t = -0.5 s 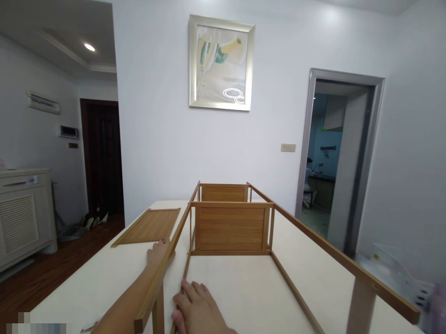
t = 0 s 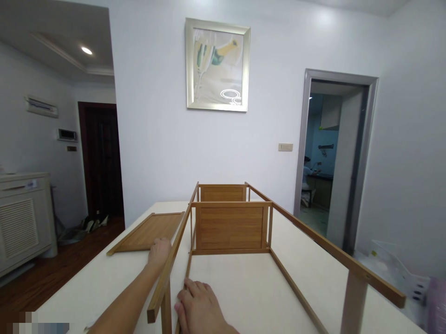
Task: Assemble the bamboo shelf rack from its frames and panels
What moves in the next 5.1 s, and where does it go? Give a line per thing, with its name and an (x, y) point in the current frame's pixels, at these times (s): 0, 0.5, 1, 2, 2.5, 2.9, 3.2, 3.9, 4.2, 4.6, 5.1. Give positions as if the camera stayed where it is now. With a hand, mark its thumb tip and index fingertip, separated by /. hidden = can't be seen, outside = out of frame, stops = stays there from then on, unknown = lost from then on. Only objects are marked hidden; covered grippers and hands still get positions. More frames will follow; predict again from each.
bamboo shelf rack frame: (231, 227) (233, 229) (201, 238) (201, 238) (201, 238) (201, 238) (201, 238) (201, 238) (196, 219) (230, 231) (233, 242)
bamboo shelf panel: (146, 228) (143, 228) (157, 177) (277, 219) (258, 271) (255, 278) (253, 273) (235, 255) (234, 277) outside outside
right hand: (179, 307)/(178, 301) (181, 307)/(178, 299) (208, 264)/(201, 263) (329, 236)/(318, 219) (309, 295)/(302, 279) (306, 297)/(300, 284) (300, 294)/(296, 294) (311, 258)/(302, 239) (316, 256)/(302, 236) (301, 279)/(286, 259) (294, 279)/(279, 265)

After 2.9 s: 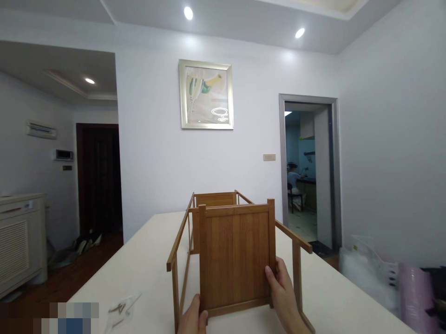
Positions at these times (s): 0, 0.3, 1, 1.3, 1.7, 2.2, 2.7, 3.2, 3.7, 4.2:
bamboo shelf rack frame: (197, 229) (197, 229) (197, 229) (193, 216) (214, 219) (216, 226) (221, 230) (223, 228) (219, 219) (216, 220)
bamboo shelf panel: (237, 259) (236, 255) (218, 236) (217, 247) (217, 278) (230, 282) (226, 287) (228, 280) (222, 268) (222, 266)
left hand: (203, 311)/(202, 292) (201, 312)/(202, 293) (177, 280)/(169, 275) (177, 278)/(180, 279) (147, 271)/(171, 268) (171, 293)/(179, 264) (185, 287)/(183, 276) (186, 282)/(181, 273) (185, 266)/(182, 260) (185, 266)/(182, 261)
right hand: (266, 262)/(266, 257) (263, 261)/(263, 264) (260, 230)/(260, 222) (261, 227)/(258, 219) (253, 241)/(247, 233) (251, 243)/(244, 238) (272, 267)/(265, 251) (278, 287)/(273, 270) (267, 278)/(267, 270) (267, 277)/(267, 271)

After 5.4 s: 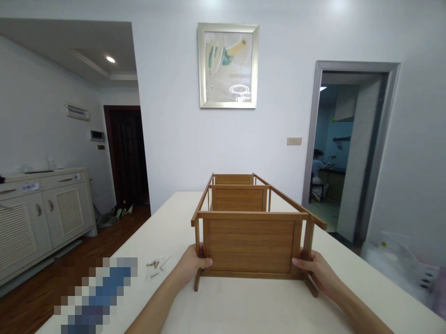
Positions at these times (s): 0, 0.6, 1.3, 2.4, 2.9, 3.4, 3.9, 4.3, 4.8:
small metal screw: hidden hidden hidden hidden hidden (175, 227) (190, 222) stops
left hand: (215, 262)/(215, 250) (217, 265)/(219, 250) (217, 267)/(219, 250) (152, 252)/(149, 253) (152, 261)/(151, 256) (173, 224)/(174, 226) (189, 219)/(187, 216) (192, 218)/(190, 215) (192, 212)/(190, 209)
right hand: (292, 257)/(291, 255) (295, 260)/(289, 253) (296, 258)/(292, 252) (289, 250)/(290, 246) stops

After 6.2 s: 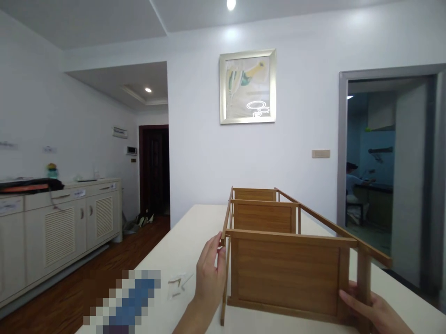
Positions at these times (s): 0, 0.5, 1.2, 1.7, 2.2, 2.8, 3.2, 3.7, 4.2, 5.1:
bamboo shelf panel: (287, 275) (286, 275) (285, 276) (280, 274) (291, 274) (297, 275) (296, 275) stops
left hand: (221, 248)/(222, 232) (220, 248)/(222, 232) (236, 256)/(231, 249) (236, 256)/(233, 251) (237, 255)/(233, 251) (236, 251)/(233, 247) (235, 251)/(232, 245) (233, 253)/(221, 234) (230, 256)/(223, 234) (230, 256)/(225, 233)

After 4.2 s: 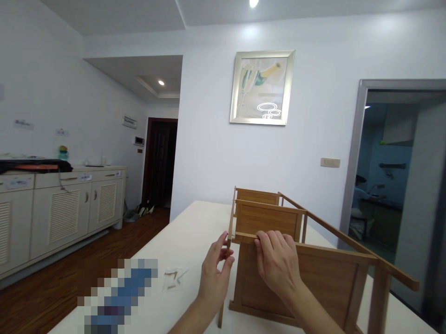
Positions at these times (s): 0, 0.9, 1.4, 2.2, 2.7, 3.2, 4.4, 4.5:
left hand: (230, 255)/(224, 232) (230, 256)/(227, 232) (230, 255)/(226, 232) (230, 255)/(226, 233) (230, 255)/(226, 231) (227, 252)/(227, 232) (235, 232)/(227, 237) (234, 234)/(227, 237)

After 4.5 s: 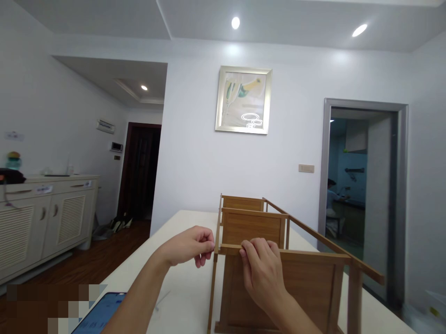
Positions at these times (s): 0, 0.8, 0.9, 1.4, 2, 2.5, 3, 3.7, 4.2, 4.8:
right hand: (246, 250)/(241, 249) (246, 250)/(240, 248) (246, 250)/(240, 248) (246, 250)/(241, 249) (246, 250)/(241, 249) (246, 250)/(241, 249) (246, 250)/(241, 250) (246, 250)/(240, 249) (246, 250)/(240, 250) (241, 252)/(233, 243)

